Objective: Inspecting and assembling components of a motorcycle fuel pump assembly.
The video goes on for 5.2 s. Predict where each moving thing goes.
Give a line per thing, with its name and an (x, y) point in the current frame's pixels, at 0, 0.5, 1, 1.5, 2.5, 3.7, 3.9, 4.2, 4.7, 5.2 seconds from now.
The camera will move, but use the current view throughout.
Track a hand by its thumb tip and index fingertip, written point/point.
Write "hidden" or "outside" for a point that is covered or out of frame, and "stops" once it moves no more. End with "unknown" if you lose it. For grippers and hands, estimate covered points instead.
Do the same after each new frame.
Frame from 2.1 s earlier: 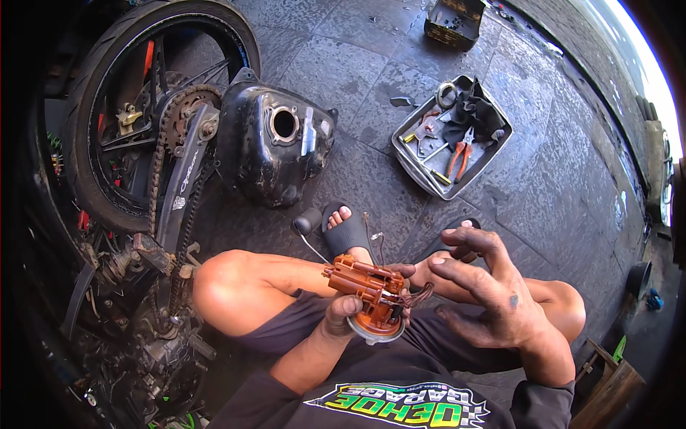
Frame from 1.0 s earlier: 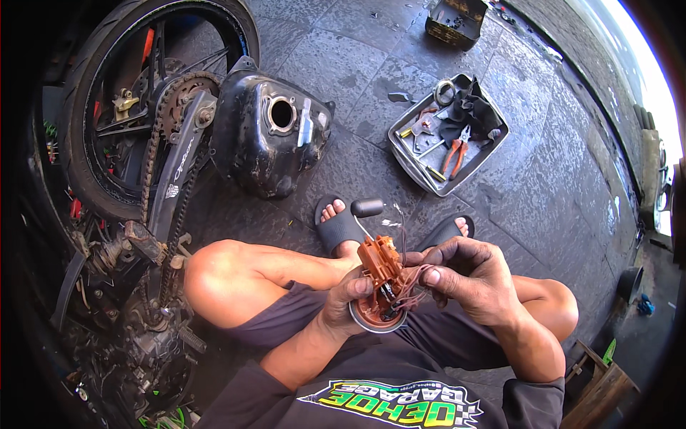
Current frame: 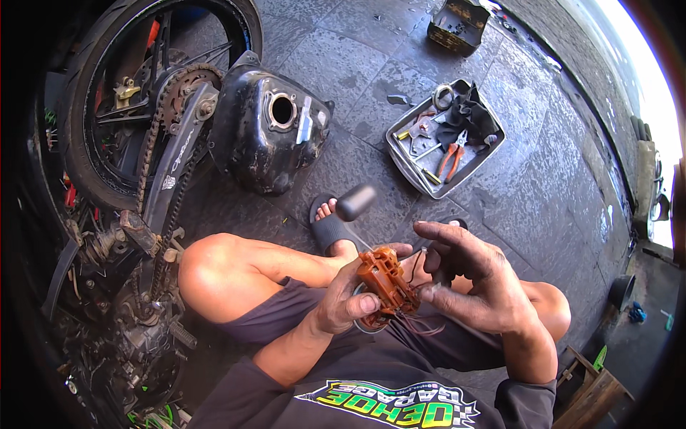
orange fuel pump assembly with float: (385, 285) (373, 299) (374, 307) (370, 307) (367, 306) (367, 270) (365, 270) (367, 270) (351, 268) (369, 268)
left hand: (374, 303)/(398, 246) (362, 322)/(393, 252) (370, 335)/(391, 260) (364, 333)/(387, 256) (378, 329)/(385, 257) (363, 283)/(365, 227) (360, 279)/(363, 227) (373, 287)/(361, 232) (354, 277)/(338, 226) (360, 258)/(370, 228)
right hand: (427, 291)/(418, 236) (432, 308)/(404, 277) (423, 312)/(420, 303) (419, 316)/(418, 306) (422, 327)/(414, 308) (423, 305)/(421, 282) (423, 299)/(423, 282) (422, 291)/(424, 279) (398, 306)/(397, 294) (412, 305)/(397, 282)

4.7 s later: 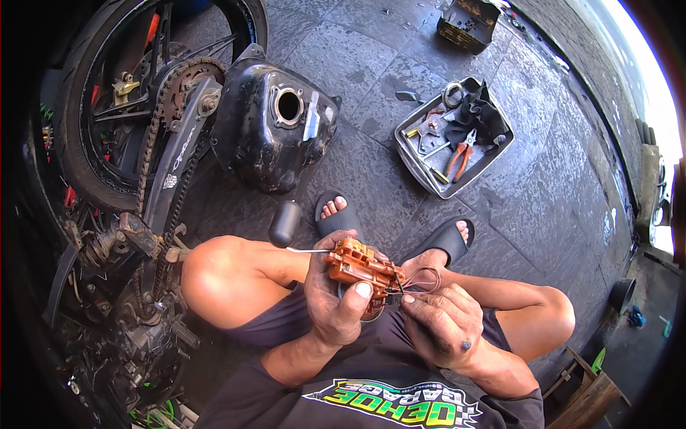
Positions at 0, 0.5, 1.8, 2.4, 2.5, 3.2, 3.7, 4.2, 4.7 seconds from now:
orange fuel pump assembly with float: (362, 273) (381, 273) (390, 294) (393, 296) (391, 295) (389, 287) (385, 302) (383, 320) (378, 298)
left hand: (366, 285)/(348, 230) (372, 264)/(381, 232) (376, 271)/(407, 258) (371, 275)/(408, 265) (369, 270)/(404, 259) (365, 283)/(389, 256) (349, 309)/(392, 264) (313, 319)/(390, 275) (312, 270)/(383, 261)
right hand: (409, 312)/(409, 302) (422, 311)/(410, 290) (415, 321)/(412, 305) (416, 318)/(419, 302) (415, 313)/(420, 296) (430, 286)/(424, 274) (432, 301)/(429, 290) (432, 328)/(426, 314) (440, 310)/(436, 293)

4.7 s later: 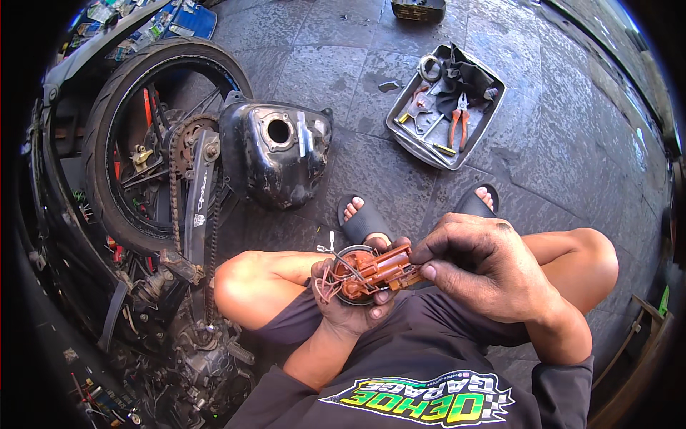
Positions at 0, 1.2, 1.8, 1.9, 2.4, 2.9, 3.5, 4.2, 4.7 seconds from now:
orange fuel pump assembly with float: (371, 273) (368, 274) (375, 268) (373, 262) (366, 256) (362, 256) (358, 250) stops
left hand: (314, 261)/(379, 239) (335, 274)/(383, 237) (346, 271)/(381, 234) (349, 272)/(378, 233) (346, 274)/(366, 233) (348, 273)/(364, 230) (343, 267)/(352, 225) stops
right hand: (428, 272)/(419, 255) (387, 286)/(381, 260) (405, 261)/(388, 251) (411, 263)/(388, 256) (388, 269)/(383, 249) (388, 272)/(389, 256) (381, 259)/(388, 250) stops

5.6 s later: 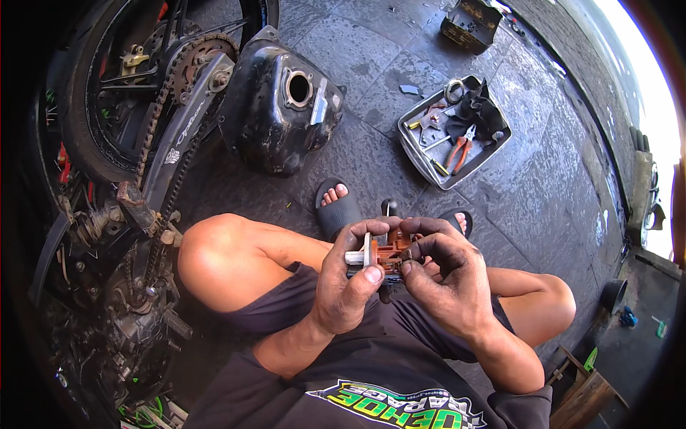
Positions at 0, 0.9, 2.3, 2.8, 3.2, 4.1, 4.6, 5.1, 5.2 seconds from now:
orange fuel pump assembly with float: (388, 254) (393, 264) (408, 277) (399, 271) (397, 263) (400, 269) (407, 261) (411, 270) (410, 270)
left hand: (375, 268)/(385, 225) (386, 285)/(397, 235) (402, 277)/(413, 254) (358, 262)/(399, 238) (362, 276)/(384, 226) (358, 301)/(381, 243) (380, 289)/(393, 240) (412, 304)/(406, 252) (414, 302)/(405, 256)
right hand: (405, 265)/(408, 257) (414, 271)/(414, 253) (414, 296)/(415, 285) (471, 264)/(461, 249) (430, 297)/(434, 273) (435, 280)/(425, 294) (437, 289)/(443, 287) (419, 283)/(432, 278) (418, 284)/(434, 280)

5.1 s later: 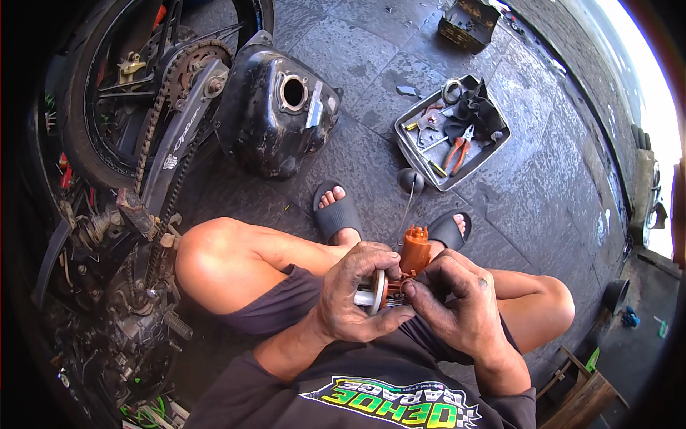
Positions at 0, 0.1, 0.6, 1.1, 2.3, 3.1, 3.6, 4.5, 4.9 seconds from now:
orange fuel pump assembly with float: (402, 275) (401, 274) (410, 276) (415, 272) (406, 274) (378, 262) (377, 237) (394, 245) (397, 254)
gray fuel strainer with orange fitting: (430, 121) (430, 121) (430, 121) (430, 121) (430, 121) (430, 121) (430, 121) (475, 221) (451, 254)
left hand: (403, 308)/(396, 257) (406, 306)/(395, 261) (409, 299)/(393, 283) (414, 302)/(398, 289) (394, 296)/(402, 254) (366, 276)/(378, 237) (358, 248)/(368, 214) (393, 266)/(387, 216) (393, 272)/(390, 222)
right hand: (410, 287)/(424, 282) (410, 287)/(426, 284) (418, 291)/(422, 284) (412, 288)/(425, 296) (409, 298)/(421, 295) (488, 217)/(488, 210) (438, 140)/(445, 132) (474, 235)/(481, 218) (456, 261)/(458, 246)

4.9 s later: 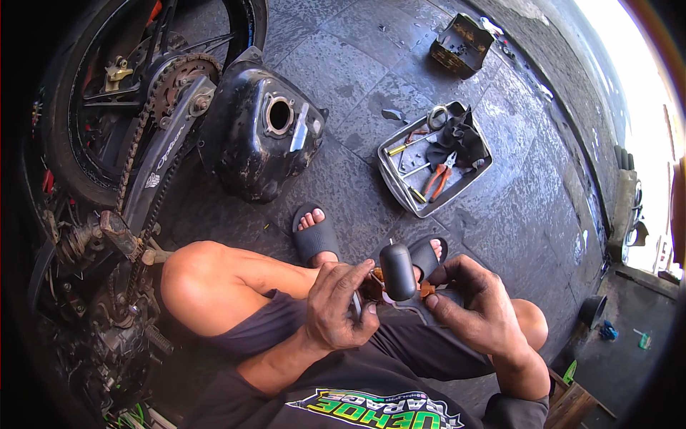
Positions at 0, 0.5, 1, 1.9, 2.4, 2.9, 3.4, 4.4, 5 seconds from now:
orange fuel pump assembly with float: (375, 290) (393, 287) (393, 290) (407, 329) (397, 329) (389, 332) (376, 318) (340, 270) (339, 276)
gray fuel strainer with orange fitting: (427, 292) (417, 310) (418, 331) (419, 372) (416, 378) (388, 383) (385, 361) (372, 303) (374, 314)
small orange plastic pump part: (419, 132) (419, 132) (419, 132) (419, 132) (419, 132) (419, 132) (419, 132) (416, 135) (463, 385)
left hand: (371, 304)/(369, 259) (378, 301)/(382, 263) (376, 303)/(381, 267) (394, 337)/(399, 306) (367, 312)/(350, 254) (370, 308)/(356, 297) (353, 279)/(372, 268) (305, 248)/(327, 242) (300, 251)/(330, 243)
right hand: (431, 299)/(434, 284) (424, 295)/(426, 282) (420, 297)/(423, 288) (426, 357)/(388, 298) (425, 373)/(392, 310) (396, 379)/(378, 316) (389, 367)/(373, 285) (409, 138)/(416, 144) (475, 377)/(457, 379)

